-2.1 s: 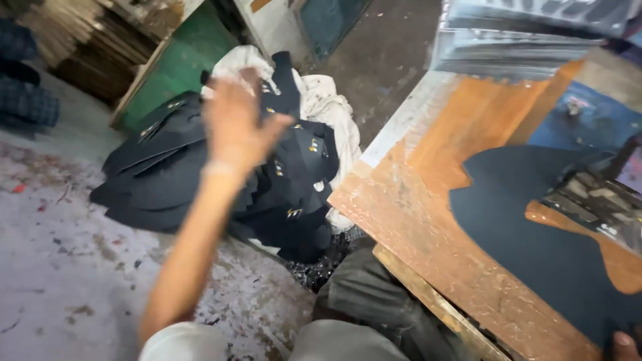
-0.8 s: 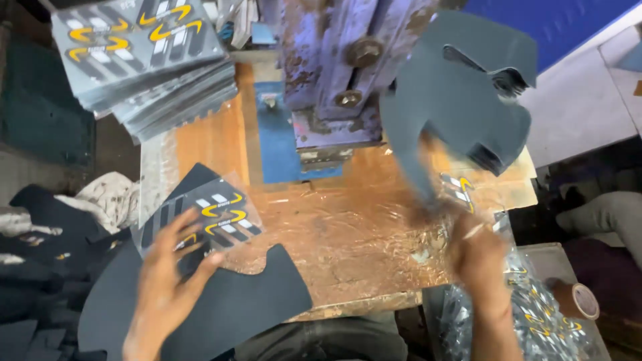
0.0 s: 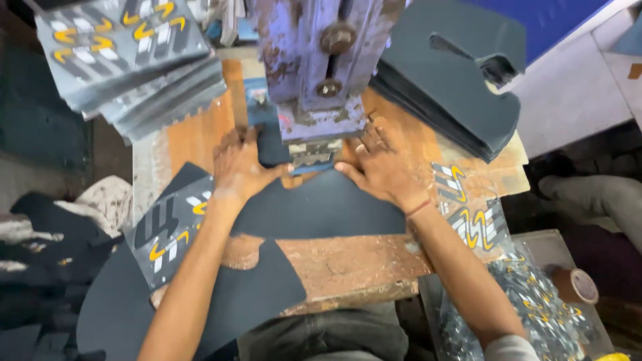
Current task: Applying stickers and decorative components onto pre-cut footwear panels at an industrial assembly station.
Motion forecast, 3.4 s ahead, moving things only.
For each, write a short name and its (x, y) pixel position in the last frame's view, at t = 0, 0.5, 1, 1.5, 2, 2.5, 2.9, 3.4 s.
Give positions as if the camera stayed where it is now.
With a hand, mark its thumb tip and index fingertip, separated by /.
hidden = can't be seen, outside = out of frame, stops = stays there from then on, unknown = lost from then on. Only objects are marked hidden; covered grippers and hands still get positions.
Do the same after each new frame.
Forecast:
dark grey shoe panel: (306, 209) (318, 211) (313, 208) (311, 210) (302, 206) (301, 201) (302, 199) (246, 209)
clear logo transfer sheet: (466, 209) (466, 209) (465, 229) (323, 160) (341, 143) (338, 145) stops
left hand: (292, 174)/(259, 129) (297, 176)/(268, 141) (301, 202)/(290, 166) (300, 201)/(287, 167) (303, 191)/(286, 155) (303, 191)/(286, 155) (303, 192)/(287, 156) (246, 194)/(218, 162)
right hand: (340, 170)/(352, 133) (402, 199)/(416, 184) (500, 221)/(510, 203) (366, 152)/(362, 135) (376, 131)/(378, 117) (376, 135)/(377, 119) (376, 134)/(378, 119) (391, 158)/(399, 139)

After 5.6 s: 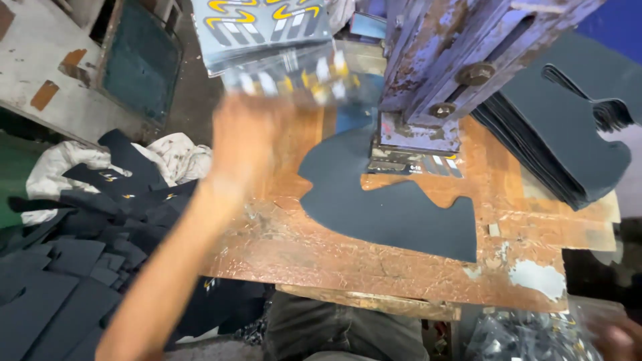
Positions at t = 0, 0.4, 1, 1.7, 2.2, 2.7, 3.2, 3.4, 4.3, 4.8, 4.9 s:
dark grey shoe panel: (366, 216) (366, 216) (336, 262) (298, 275) stops
dark grey shoe panel: (547, 110) (547, 110) (552, 91) (354, 271) (367, 271) (368, 216) (383, 216) (386, 220) (374, 221) (376, 214) (377, 214)
clear logo transfer sheet: (421, 162) (421, 162) (337, 177) (250, 195) stops
clear logo transfer sheet: (296, 80) (382, 244) (526, 251) (526, 251) (526, 251) (526, 251) (526, 251) (511, 253) (357, 144) stops
left hand: (284, 127)/(297, 110) (366, 287)/(376, 257) (288, 186)/(275, 171) (345, 207)/(339, 174) (365, 213)/(351, 166) (350, 148)/(337, 130) (366, 177)/(347, 129) (358, 194)/(352, 161) (356, 209)/(347, 174) (357, 209)/(347, 168) (357, 210)/(347, 168)

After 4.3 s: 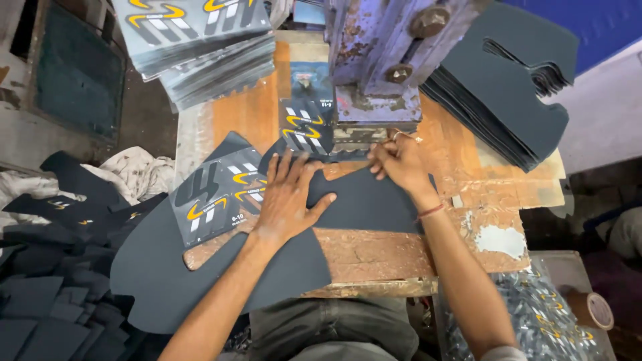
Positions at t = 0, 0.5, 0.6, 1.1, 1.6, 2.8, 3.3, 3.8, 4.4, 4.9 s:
dark grey shoe panel: (196, 291) (196, 291) (196, 291) (196, 291) (227, 280) (255, 285) hidden hidden hidden hidden
dark grey shoe panel: (351, 203) (352, 197) (353, 197) (358, 196) (350, 196) (334, 192) (334, 192) (334, 192) (334, 192) (335, 198)
clear logo transfer sheet: (221, 196) (221, 196) (221, 196) (221, 196) (227, 190) (456, 245) (475, 234) hidden hidden hidden
clear logo transfer sheet: (326, 128) (322, 125) (323, 124) (323, 125) (314, 124) (314, 124) (314, 124) (314, 124) (314, 124) (309, 124)
clear logo transfer sheet: (191, 15) (191, 15) (191, 15) (191, 15) (191, 15) (191, 15) (191, 15) (214, 52) (337, 232) (494, 225)
clear logo transfer sheet: hidden hidden hidden hidden hidden hidden hidden hidden (38, 83) (179, 21)
left hand: (334, 195)/(320, 161) (334, 194)/(319, 154) (335, 195)/(319, 154) (335, 196)/(320, 157) (209, 189)/(172, 170) (230, 230)/(214, 186) (110, 119)/(10, 69) (210, 96)/(220, 89) (61, 115)/(65, 124) (294, 135)/(267, 104)
right hand: (375, 148)/(378, 141) (379, 154)/(381, 145) (379, 154)/(381, 145) (381, 156)/(381, 148) (410, 202)/(412, 190) (458, 249)/(458, 244) (513, 239)/(522, 247) (510, 255)/(514, 240) (382, 236)/(385, 206) (532, 196)/(551, 188)

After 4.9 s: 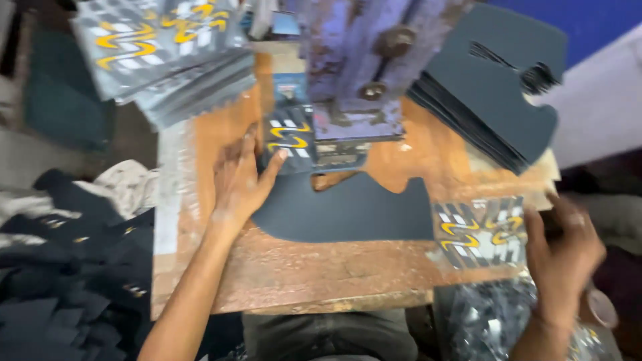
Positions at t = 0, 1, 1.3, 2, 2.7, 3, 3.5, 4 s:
dark grey shoe panel: (326, 214) (199, 304) stops
dark grey shoe panel: (471, 85) (322, 280) (337, 262) (351, 221) (299, 199) (335, 221) (336, 218) (342, 221)
clear logo transfer sheet: (298, 138) (181, 228) stops
clear logo transfer sheet: (481, 233) (481, 233) (481, 233) (481, 233) (359, 207) (315, 157) (307, 135) (306, 135)
left hand: (284, 150)/(255, 120) (313, 233)/(289, 185) (326, 216)/(288, 169) (327, 173)/(291, 134) (317, 206)/(314, 169) (323, 207)/(310, 176) (327, 208)/(307, 165) (327, 208)/(307, 163)
right hand: (529, 206)/(548, 197) (367, 321)/(363, 292) (388, 218)/(402, 178) (391, 172)/(402, 150) (430, 244)/(425, 231) (372, 167)/(371, 156) (368, 162)/(372, 153) (368, 160)/(372, 151)

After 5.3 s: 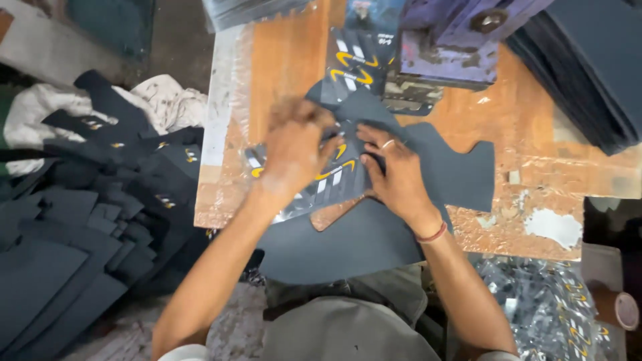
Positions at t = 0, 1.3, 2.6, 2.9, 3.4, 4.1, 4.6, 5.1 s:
dark grey shoe panel: (436, 175) (436, 175) (281, 228) (236, 236) stops
dark grey shoe panel: hidden hidden hidden (373, 191) (386, 168) (399, 168) (369, 136) (401, 173)
clear logo transfer sheet: (311, 175) (563, 162) (566, 212) (566, 212) (566, 212) (556, 231) (369, 162) (434, 111)
clear logo transfer sheet: (363, 65) (363, 65) (233, 145) (228, 152) stops
left hand: (330, 153)/(318, 139) (189, 146)/(123, 98) (227, 163)/(174, 109) (337, 138)/(330, 101) (377, 125)/(356, 56) (382, 154)/(376, 110) (365, 157)/(384, 115) (383, 156)/(374, 101)
right hand: (363, 157)/(360, 127) (495, 191)/(514, 170) unknown

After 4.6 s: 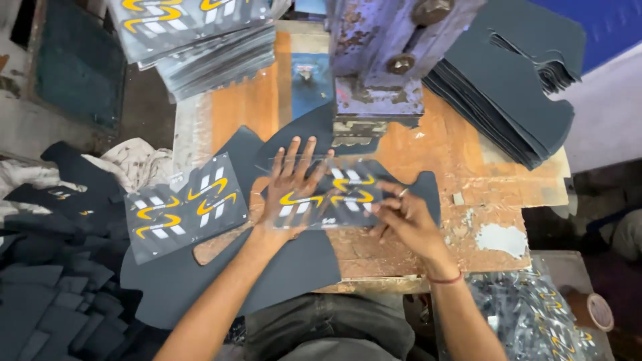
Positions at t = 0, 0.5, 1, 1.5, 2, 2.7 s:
dark grey shoe panel: (206, 286) (206, 286) (206, 286) (206, 286) (206, 286) (295, 276)
dark grey shoe panel: (321, 170) (354, 200) (356, 195) (356, 191) (356, 196) (365, 187)
clear logo transfer sheet: (326, 194) (378, 140) (381, 135) (383, 132) (383, 135) (388, 128)
clear logo transfer sheet: (186, 208) (186, 208) (186, 208) (186, 208) (186, 208) (233, 237)
left hand: (322, 189)/(331, 150) (336, 186)/(320, 139) (338, 182)/(324, 143) (338, 181)/(325, 142) (338, 183)/(326, 145) (229, 218)/(213, 200)
right hand: (381, 207)/(379, 184) (419, 135)/(416, 124) (421, 130)/(418, 117) (422, 130)/(419, 117) (422, 132)/(418, 118) (407, 217)/(410, 207)

